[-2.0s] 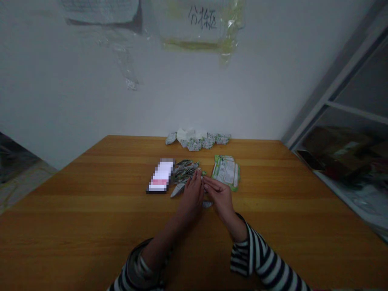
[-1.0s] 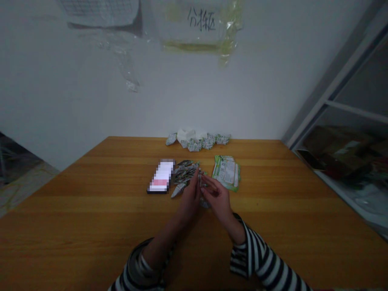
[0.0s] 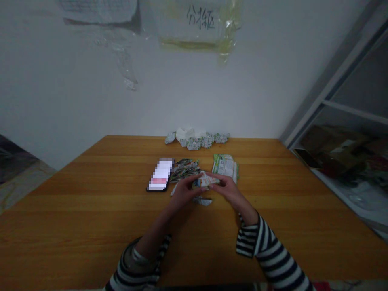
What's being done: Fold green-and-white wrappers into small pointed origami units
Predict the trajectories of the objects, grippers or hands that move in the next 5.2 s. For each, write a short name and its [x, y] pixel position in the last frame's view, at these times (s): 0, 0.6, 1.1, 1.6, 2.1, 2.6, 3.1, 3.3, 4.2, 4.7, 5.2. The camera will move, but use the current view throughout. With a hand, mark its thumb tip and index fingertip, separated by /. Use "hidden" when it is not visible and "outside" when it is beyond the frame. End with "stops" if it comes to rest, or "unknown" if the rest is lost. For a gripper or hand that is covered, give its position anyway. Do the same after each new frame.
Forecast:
left hand: [206, 189]/[203, 174] [199, 177]/[201, 178] [204, 185]/[205, 176] [199, 180]/[202, 177] [196, 178]/[200, 173] [202, 183]/[200, 176] [199, 189]/[206, 184] [197, 189]/[207, 184] [206, 187]/[212, 182] [203, 189]/[208, 176] [201, 184]/[205, 172]

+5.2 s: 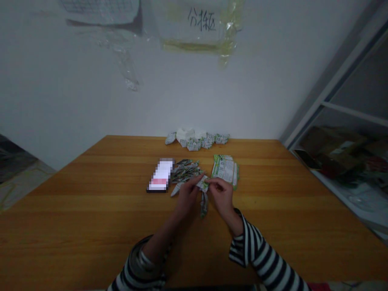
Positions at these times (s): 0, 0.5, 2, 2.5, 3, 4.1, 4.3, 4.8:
left hand: [202, 185]/[205, 173] [203, 183]/[204, 174] [203, 185]/[207, 181] [202, 187]/[204, 183] [207, 186]/[209, 183] [202, 182]/[204, 183] [203, 181]/[205, 176] [204, 189]/[205, 180]
right hand: [212, 184]/[207, 184] [212, 183]/[204, 185] [212, 182]/[205, 174] [206, 183]/[206, 180] [211, 181]/[207, 178] [207, 185]/[204, 185] [209, 183]/[206, 178] [211, 186]/[207, 181]

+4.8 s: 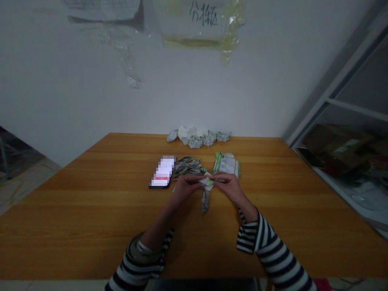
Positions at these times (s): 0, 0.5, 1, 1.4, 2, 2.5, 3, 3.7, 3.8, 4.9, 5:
left hand: [206, 186]/[207, 177] [207, 186]/[207, 181] [205, 179]/[206, 176] [205, 180]/[206, 173] [204, 178]/[206, 177] [204, 176]/[206, 179] [203, 178]/[204, 181] [204, 178]/[206, 174] [206, 177]/[208, 171] [201, 176]/[202, 177] [202, 177]/[202, 178]

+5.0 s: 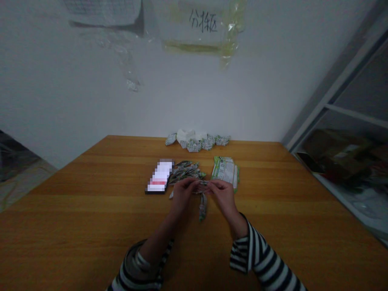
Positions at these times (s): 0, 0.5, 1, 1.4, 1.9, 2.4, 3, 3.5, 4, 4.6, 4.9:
left hand: [199, 182]/[200, 183] [199, 181]/[199, 185] [201, 182]/[196, 176] [207, 189]/[210, 189] [211, 192]/[210, 183] [203, 185]/[206, 177] [204, 183]/[204, 183] [203, 185]/[206, 183] [202, 183]/[205, 182] [199, 180]/[199, 181] [197, 180]/[198, 182]
right hand: [208, 183]/[206, 184] [207, 181]/[208, 186] [207, 182]/[211, 181] [211, 181]/[209, 179] [207, 188]/[202, 175] [211, 186]/[205, 182] [205, 187]/[207, 182] [205, 184]/[202, 180] [209, 183]/[208, 182] [204, 191]/[201, 184] [206, 186]/[205, 184]

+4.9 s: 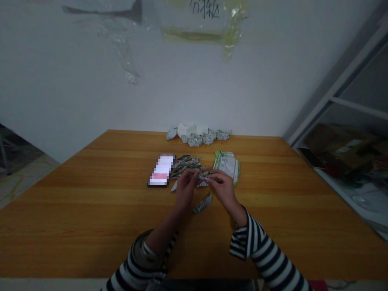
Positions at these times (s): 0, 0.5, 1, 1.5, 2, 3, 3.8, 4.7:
green-and-white paper wrapper: [204, 176] [208, 176] [208, 181] [207, 182] [207, 182] [207, 180] [205, 181] [188, 171]
left hand: [198, 173]/[199, 175] [207, 179]/[197, 177] [208, 186]/[201, 184] [208, 187]/[201, 185] [204, 180]/[198, 171] [197, 181]/[201, 182] [204, 180]/[203, 182] [194, 172]/[189, 161]
right hand: [207, 179]/[206, 178] [207, 179]/[211, 176] [212, 183]/[208, 179] [213, 185]/[209, 187] [204, 188]/[203, 188] [208, 183]/[205, 182] [207, 178]/[206, 186] [221, 179]/[221, 169]

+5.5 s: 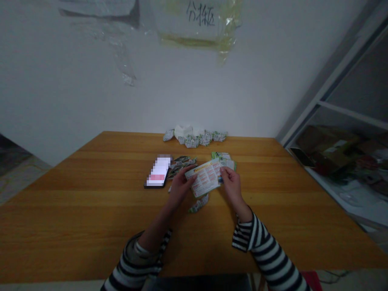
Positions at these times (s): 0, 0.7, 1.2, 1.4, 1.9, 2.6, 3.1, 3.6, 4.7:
green-and-white paper wrapper: [206, 177] [200, 177] [201, 179] [202, 179] [202, 179] [203, 183] [205, 185] [201, 180] [201, 175]
left hand: [197, 175]/[195, 167] [199, 176]/[198, 168] [200, 176]/[201, 174] [200, 177]/[202, 175] [202, 179]/[203, 173] [201, 181]/[202, 183] [204, 183]/[206, 183] [198, 177]/[197, 180] [198, 176]/[194, 165]
right hand: [221, 169]/[216, 173] [208, 178]/[210, 164] [205, 180]/[204, 178] [206, 180]/[204, 176] [206, 180]/[206, 179] [213, 174]/[212, 174] [212, 175]/[211, 175] [207, 178]/[207, 181] [210, 178]/[208, 179]

